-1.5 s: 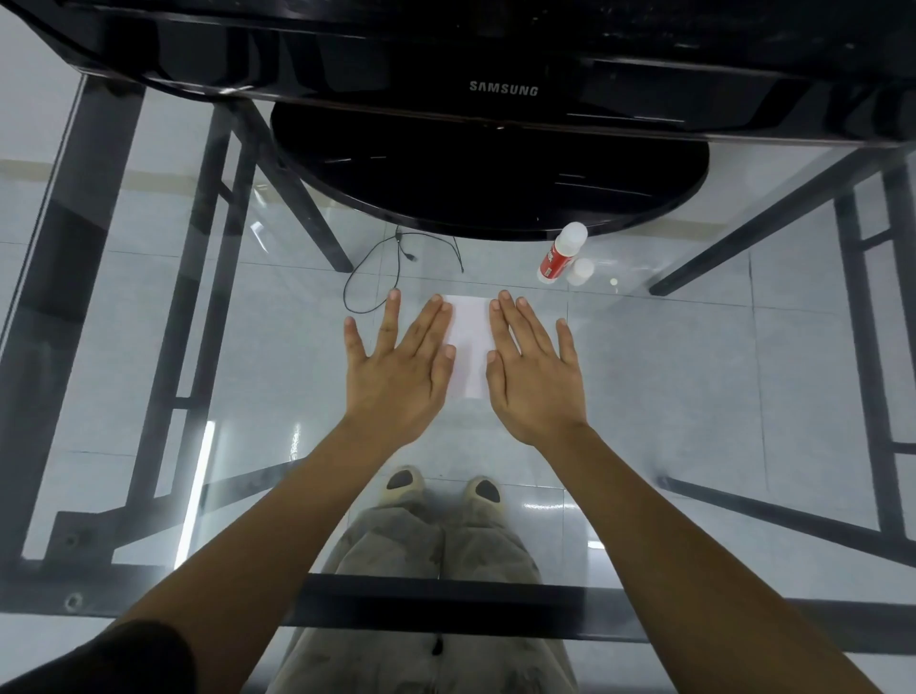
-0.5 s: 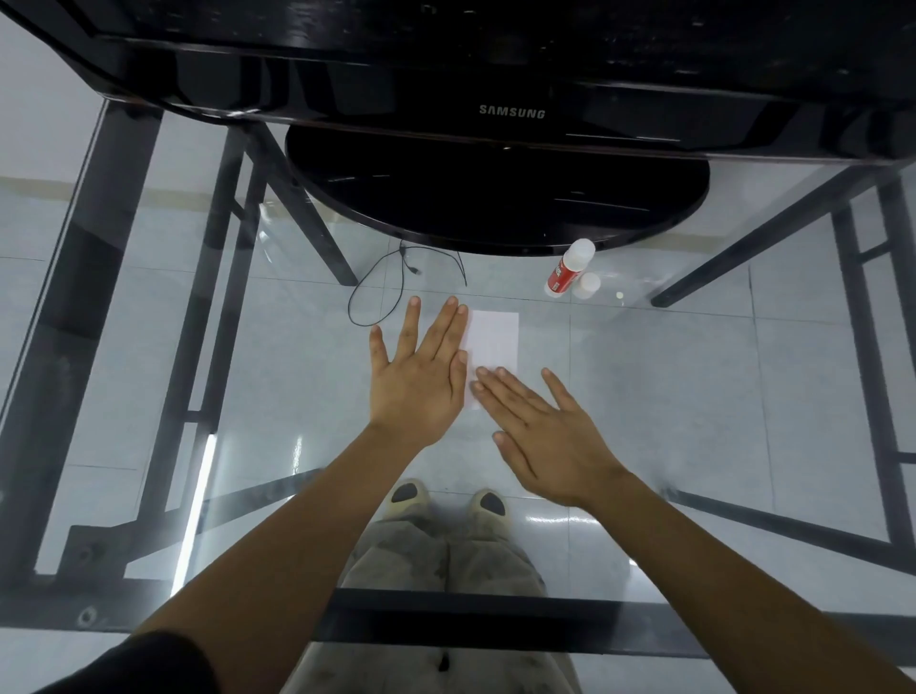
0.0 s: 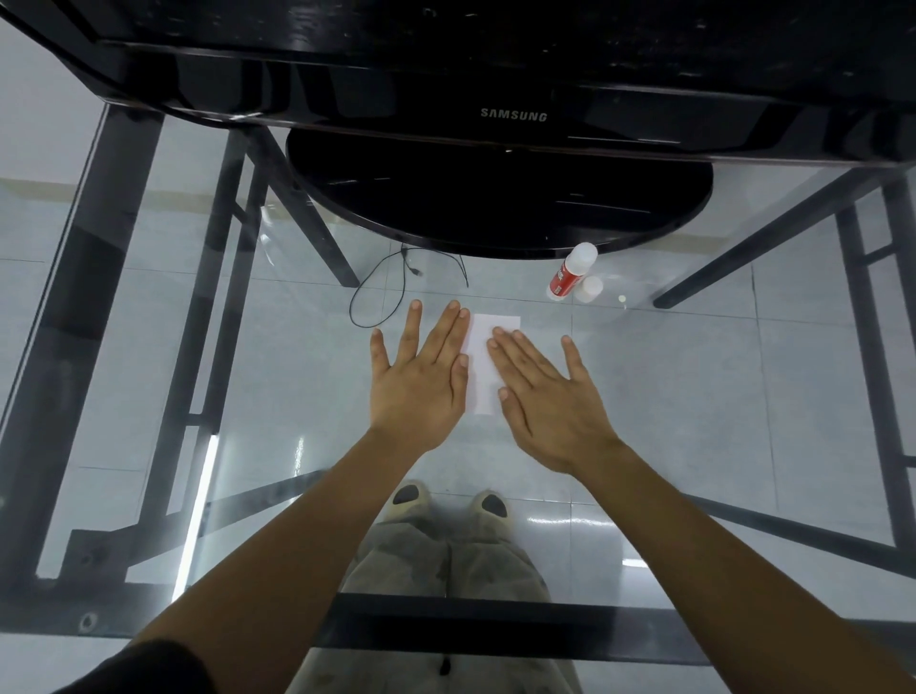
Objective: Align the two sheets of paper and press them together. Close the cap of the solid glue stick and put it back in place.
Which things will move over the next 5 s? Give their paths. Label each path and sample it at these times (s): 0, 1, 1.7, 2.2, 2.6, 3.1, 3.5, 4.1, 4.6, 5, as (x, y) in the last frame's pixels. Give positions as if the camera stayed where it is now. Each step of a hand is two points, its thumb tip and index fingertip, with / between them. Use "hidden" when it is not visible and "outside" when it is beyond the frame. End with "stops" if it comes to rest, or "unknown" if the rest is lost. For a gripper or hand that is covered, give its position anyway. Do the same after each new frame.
red and white glue stick: (571, 272) (571, 272) (571, 272) (571, 272) (571, 272) (571, 267) (539, 259) (567, 249) (578, 221) (576, 215)
left hand: (461, 354)/(455, 305) (460, 355)/(454, 305) (460, 353)/(444, 304) (457, 331)/(432, 281) (555, 304)/(535, 256) (576, 287)/(559, 272) (535, 280)/(534, 262) (540, 269)/(529, 268) (509, 259)/(515, 271) (505, 252)/(519, 278)
right hand: (501, 385)/(498, 332) (492, 362)/(488, 312) (505, 357)/(527, 307) (546, 369)/(569, 320) (592, 356)/(627, 318) (592, 357)/(626, 319) (619, 320)/(621, 292) (587, 210)/(556, 225) (599, 177)/(573, 180) (599, 173)/(567, 181)

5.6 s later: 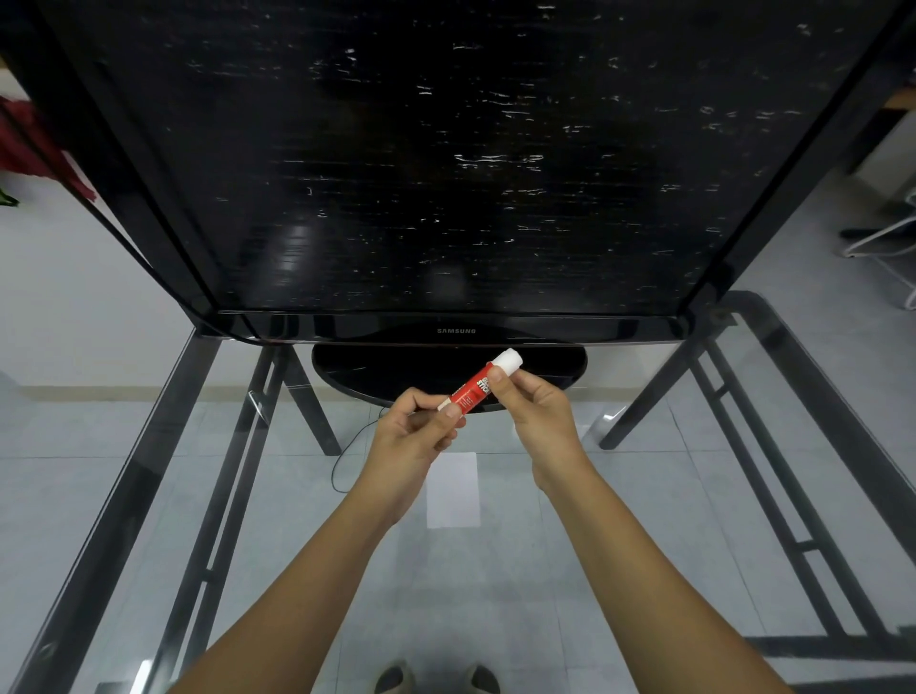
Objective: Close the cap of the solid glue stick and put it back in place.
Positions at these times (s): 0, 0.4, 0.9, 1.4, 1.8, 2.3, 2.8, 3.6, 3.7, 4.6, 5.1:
red and white glue stick: (479, 385) (478, 390) (473, 387) (480, 379) (479, 380) (487, 377) (473, 376) (457, 393) (462, 400) (474, 394) (505, 413)
white glue stick cap: (518, 429) (518, 429) (518, 429) (518, 429) (518, 429) (518, 429) (513, 414) (503, 383) (505, 377) (505, 375) (520, 399)
left hand: (455, 406)/(454, 408) (441, 391)/(468, 427) (441, 390)/(455, 435) (440, 383)/(460, 411) (444, 385)/(460, 397) (475, 401)/(471, 382) (468, 401)/(451, 377) (453, 417)/(439, 393) (457, 422)/(442, 398) (467, 417)/(452, 388) (443, 429)/(425, 395)
right hand: (488, 371)/(483, 370) (486, 374)/(480, 367) (481, 374)/(476, 370) (489, 368)/(479, 366) (492, 369)/(480, 365) (498, 369)/(487, 369) (525, 395)/(530, 380) (502, 388)/(503, 364) (503, 382)/(504, 356) (501, 383)/(515, 350) (505, 408)/(508, 406)

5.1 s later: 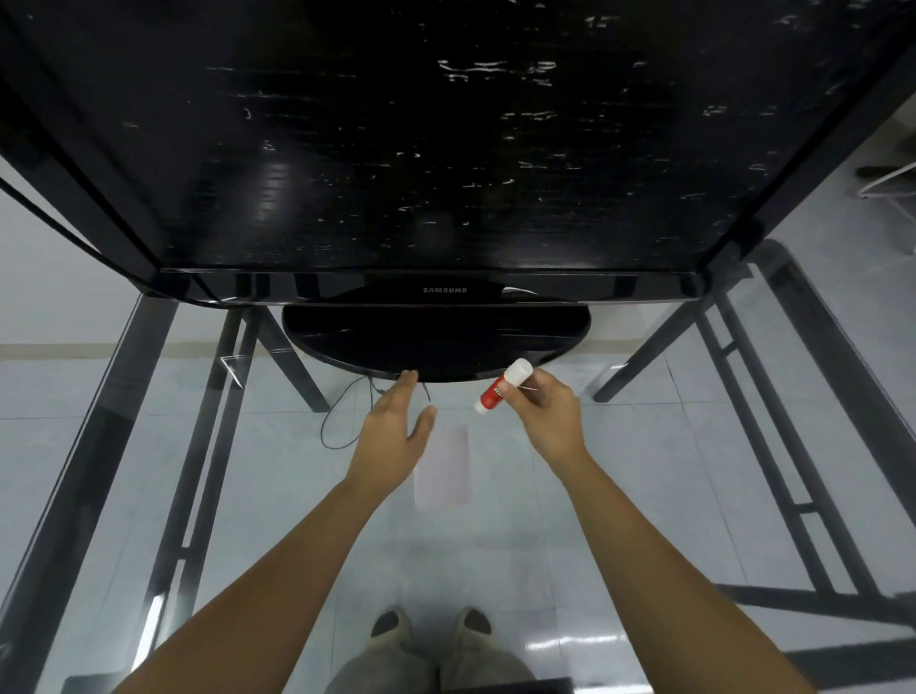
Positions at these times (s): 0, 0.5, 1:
left hand: (430, 405)/(410, 366) (398, 414)/(374, 385) (398, 420)/(373, 389)

